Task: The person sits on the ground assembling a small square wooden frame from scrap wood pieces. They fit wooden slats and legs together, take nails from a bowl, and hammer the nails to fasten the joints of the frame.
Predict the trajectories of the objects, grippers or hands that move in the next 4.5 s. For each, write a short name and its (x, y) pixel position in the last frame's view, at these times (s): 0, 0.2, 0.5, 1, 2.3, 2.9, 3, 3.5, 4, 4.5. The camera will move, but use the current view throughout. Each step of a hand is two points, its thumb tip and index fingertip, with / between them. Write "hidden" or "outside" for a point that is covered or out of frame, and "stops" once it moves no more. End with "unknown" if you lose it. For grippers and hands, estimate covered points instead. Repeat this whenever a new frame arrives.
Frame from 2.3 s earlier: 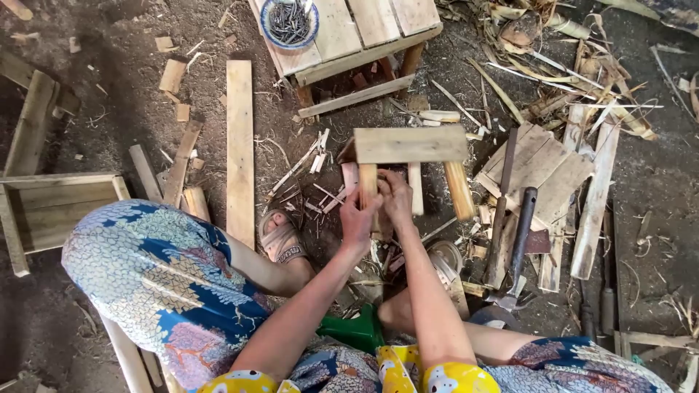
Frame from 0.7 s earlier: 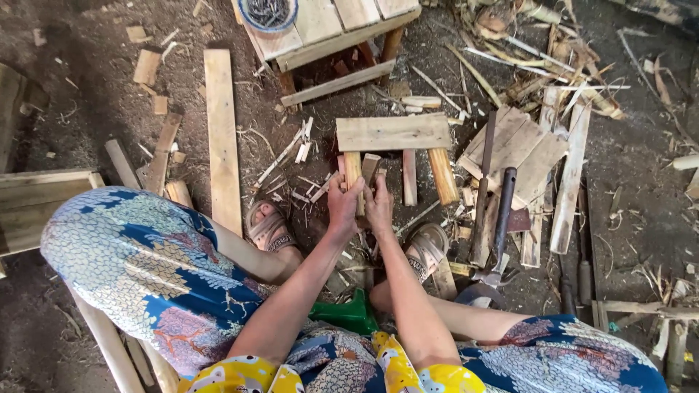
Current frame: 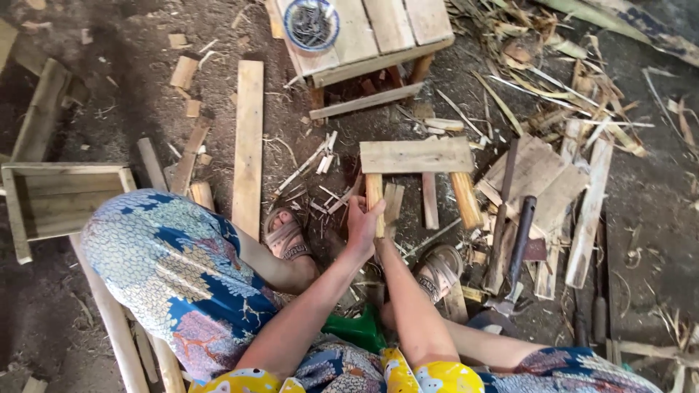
square wooden stool frame with legs: (417, 188) (416, 188) (419, 190) (409, 184) (421, 194) (425, 203) (427, 202) (424, 201) (426, 203) (421, 196)
short wide pale wooden board: (416, 156) (416, 156) (416, 156) (416, 156) (416, 156) (416, 156) (416, 156) (416, 156) (416, 156) (460, 179)
left hand: (390, 196)/(376, 199) (385, 199)/(372, 202) (383, 198)/(366, 193) (376, 195)/(361, 192) (362, 201)/(358, 189) (360, 192)/(360, 186) (361, 193)/(362, 186) (388, 178)/(373, 172) (403, 182)/(399, 181) (396, 177)/(382, 173)
right hand: (408, 216)/(410, 215) (413, 215)/(414, 215) (378, 174)/(377, 175) (386, 169)/(380, 171) (370, 187)/(379, 183) (374, 189)/(384, 182) (375, 187)/(384, 182) (375, 189)/(386, 181) (396, 187)/(419, 185) (480, 186)/(469, 186)

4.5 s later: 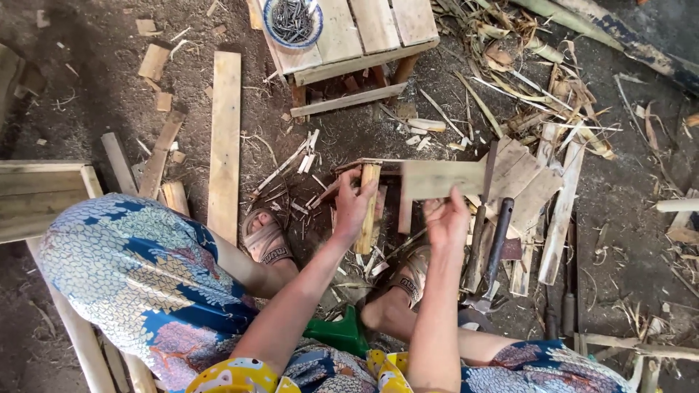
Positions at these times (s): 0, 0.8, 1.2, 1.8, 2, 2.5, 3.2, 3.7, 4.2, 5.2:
short wide pale wooden board: (443, 180) (423, 181) (421, 178) (423, 178) (424, 178) (427, 180) (421, 181) (412, 183) (410, 188) (425, 190)
left hand: (380, 178)/(365, 172) (380, 180)/(367, 164) (369, 171)/(365, 164) (386, 179)/(365, 164) (384, 179)/(364, 165) (382, 182)/(362, 167) (389, 185)/(366, 167) (352, 189)/(353, 180) (358, 193)/(358, 190) (369, 176)/(376, 179)
right hand: (460, 186)/(450, 186) (439, 190)/(433, 197) (434, 189)/(428, 194) (432, 187)/(425, 191) (432, 184)/(423, 188) (432, 185)/(424, 193) (401, 177)/(388, 182) (401, 180)/(391, 180) (408, 179)/(395, 183) (407, 184)/(396, 182)

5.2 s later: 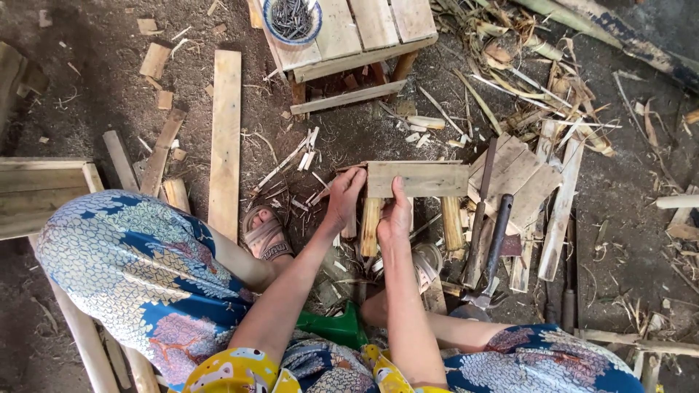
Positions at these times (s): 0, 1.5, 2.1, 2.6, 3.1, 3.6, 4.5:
left hand: (365, 172)/(372, 175) (375, 172)/(379, 167) (376, 173)/(373, 165) (372, 172)/(371, 164) (362, 176)/(366, 180) (383, 184)/(360, 178) (387, 180)/(363, 176)

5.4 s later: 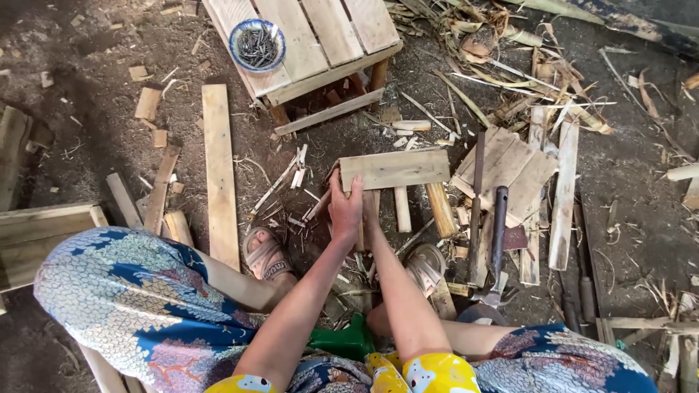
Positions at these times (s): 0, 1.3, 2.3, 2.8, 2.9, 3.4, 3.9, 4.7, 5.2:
square wooden stool frame with legs: (391, 193) (380, 202) (380, 206) (382, 203) (382, 203) (378, 205) (378, 207) (358, 154) (356, 152)
short wide pale wooden board: (394, 170) (382, 178) (380, 182) (383, 180) (383, 180) (379, 188) (379, 183) (362, 168) (361, 169)
left hand: (361, 174)/(341, 167) (345, 184)/(336, 177) (343, 188)/(331, 177) (344, 186)/(333, 176) (343, 188)/(332, 180) (338, 199)/(328, 187) (340, 194)/(328, 185) (314, 178)/(301, 158) (315, 178)/(312, 167)
right hand: (358, 204)/(358, 201) (435, 219)/(425, 210) (422, 181)/(430, 170) (433, 187)/(420, 196) (434, 188)/(420, 198) (426, 193)/(422, 194) (424, 185)/(418, 195) (413, 172)/(405, 177) (410, 173)/(403, 182)

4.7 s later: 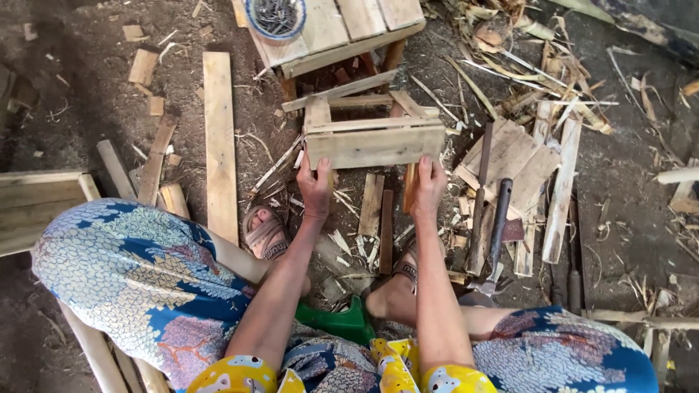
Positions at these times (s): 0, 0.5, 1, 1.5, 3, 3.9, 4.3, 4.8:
square wooden stool frame with legs: (371, 133) (368, 131) (371, 139) (372, 139) (384, 131) stops
short wide pale wooden board: (375, 148) (372, 149) (375, 153) (376, 158) (382, 181) stops
left hand: (326, 156)/(313, 135) (327, 156)/(323, 144) (329, 159)/(314, 141) (336, 166)/(330, 149) (345, 179)/(335, 155) (342, 181)/(335, 158) (343, 183)/(339, 160) (344, 182)/(339, 161)
right hand: (426, 154)/(416, 160) (421, 157)/(412, 165) (421, 162)/(411, 171) (418, 172)/(415, 167) (414, 192)/(423, 170) stops

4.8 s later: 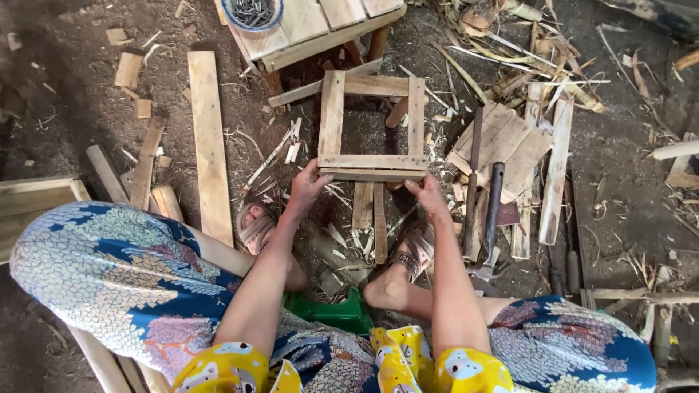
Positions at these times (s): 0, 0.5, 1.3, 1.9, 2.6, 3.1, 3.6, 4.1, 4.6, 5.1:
right hand: (406, 185)/(413, 162) (411, 184)/(421, 159) (410, 184)/(423, 158) (409, 183)/(423, 159) (410, 181)/(421, 156) (409, 177)/(421, 151) (411, 177)/(426, 147) (412, 174)/(418, 153) stops

